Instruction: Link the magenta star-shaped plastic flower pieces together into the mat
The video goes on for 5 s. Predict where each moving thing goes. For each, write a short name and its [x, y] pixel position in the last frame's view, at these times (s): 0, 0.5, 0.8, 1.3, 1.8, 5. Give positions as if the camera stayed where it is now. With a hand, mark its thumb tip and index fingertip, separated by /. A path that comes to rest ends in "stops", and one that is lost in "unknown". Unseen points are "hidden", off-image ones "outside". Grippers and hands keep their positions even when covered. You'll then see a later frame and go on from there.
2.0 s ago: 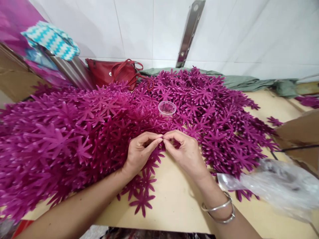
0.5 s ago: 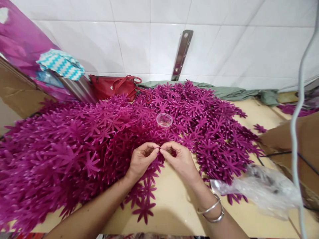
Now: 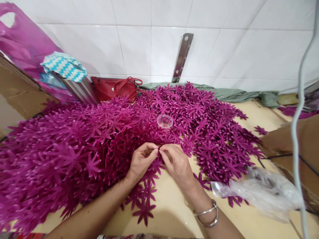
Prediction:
left hand: [159, 150]/[157, 149] [159, 148]/[157, 147] [159, 149]/[158, 148] [159, 150]/[159, 148] [157, 149]/[155, 147] [162, 155]/[164, 148]
right hand: [161, 151]/[158, 151] [162, 152]/[156, 149] [162, 151]/[158, 151] [162, 150]/[161, 153] [165, 149]/[162, 149] outside

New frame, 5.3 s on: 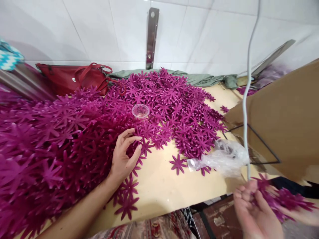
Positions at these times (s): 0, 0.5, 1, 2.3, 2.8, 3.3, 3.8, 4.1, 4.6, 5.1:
magenta star-shaped plastic flower piece: hidden hidden hidden hidden hidden [128, 130] [125, 133] [134, 137] [119, 116] [111, 117]
left hand: [139, 145]/[141, 139] [140, 147]/[141, 136] [137, 141]/[135, 138] [128, 144]/[132, 133] [125, 143]/[124, 128] [114, 136]/[118, 128] [121, 135]/[114, 128] [130, 138]/[122, 129] [116, 121]/[111, 118] [109, 123]/[103, 119]
right hand: [250, 192]/[253, 184] [162, 143]/[160, 145] [145, 154]/[145, 147] [208, 143]/[207, 138] [250, 155]/[257, 142] unknown

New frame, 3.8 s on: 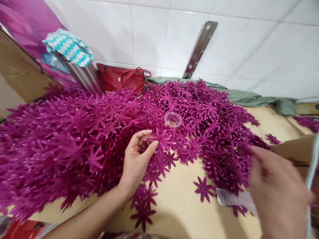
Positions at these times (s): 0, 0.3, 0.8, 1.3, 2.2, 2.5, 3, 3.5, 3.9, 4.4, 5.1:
magenta star-shaped plastic flower piece: [160, 139] [168, 146] [159, 122] [153, 122] [161, 135] [143, 118] [127, 126] [135, 123] [107, 108] hidden hidden
magenta star-shaped plastic flower piece: hidden hidden hidden hidden hidden hidden hidden hidden hidden [149, 154] [168, 165]
left hand: [157, 141]/[150, 132] [165, 147]/[158, 135] [156, 127]/[151, 122] [152, 127]/[145, 122] [162, 140]/[156, 129] [145, 123]/[135, 112] [112, 107]/[112, 98] [137, 125]/[129, 111] [105, 107]/[93, 102] [142, 154]/[141, 152] [177, 165]/[172, 162]

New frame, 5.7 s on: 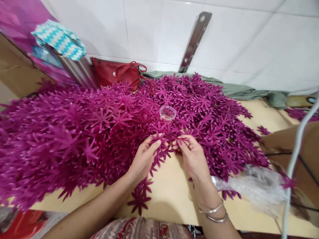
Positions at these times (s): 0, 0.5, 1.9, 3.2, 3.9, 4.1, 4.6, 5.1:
magenta star-shaped plastic flower piece: [159, 140] [165, 141] [167, 137] hidden hidden hidden hidden hidden
magenta star-shaped plastic flower piece: [196, 176] [196, 176] [196, 176] [196, 176] [196, 176] [196, 176] [194, 167] [198, 161]
left hand: [163, 139]/[163, 135] [165, 143]/[160, 143] [160, 141]/[156, 129] [173, 205]/[174, 196] [181, 171]/[188, 162] [179, 163]/[182, 150] [176, 159]/[178, 146] [174, 158]/[178, 146]
right hand: [177, 139]/[178, 139] [177, 143]/[173, 137] [176, 141]/[177, 140] [167, 157]/[161, 144] [204, 155]/[221, 147] [199, 149]/[216, 141] [178, 165]/[196, 147] [199, 150]/[204, 139]

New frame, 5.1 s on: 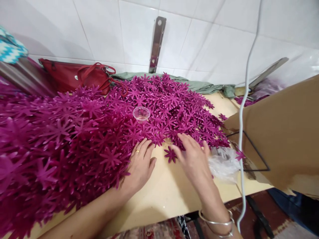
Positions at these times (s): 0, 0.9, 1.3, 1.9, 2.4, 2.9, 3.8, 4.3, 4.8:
magenta star-shaped plastic flower piece: hidden [184, 126] [178, 133] [171, 137] [160, 143] [169, 138] [169, 139] [165, 140] [165, 139]
left hand: [153, 157]/[155, 144] [152, 150]/[153, 148] [141, 143]/[144, 140] [129, 143]/[136, 137] [145, 144]/[145, 140] [133, 141]/[137, 141] [159, 122]/[146, 122] [158, 121]/[145, 120] [164, 150]/[170, 142]
right hand: [173, 144]/[177, 133] [190, 125]/[191, 121] [173, 136]/[171, 127] [171, 143]/[172, 136] [162, 141]/[149, 142] [181, 130]/[164, 135] [173, 137]/[172, 135] [167, 139]/[165, 132] [168, 139]/[166, 132]

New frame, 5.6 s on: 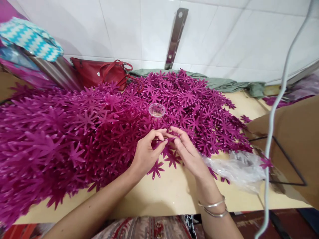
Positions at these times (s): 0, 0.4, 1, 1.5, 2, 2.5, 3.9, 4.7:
magenta star-shaped plastic flower piece: hidden hidden [161, 144] [161, 144] [151, 139] [166, 142] [167, 141] [157, 139]
left hand: [165, 140]/[163, 141] [177, 170]/[184, 172] [156, 144]/[161, 141] [153, 142]/[154, 136] [153, 141]/[145, 136] [163, 145]/[163, 135] [169, 142]/[161, 147] [153, 130]/[157, 130]
right hand: [177, 138]/[172, 127] [151, 117]/[149, 117] [148, 118]/[152, 115] [149, 116]/[151, 113] [160, 154]/[152, 144] [169, 142]/[168, 141] [171, 142]/[172, 137] [177, 137]/[180, 135]

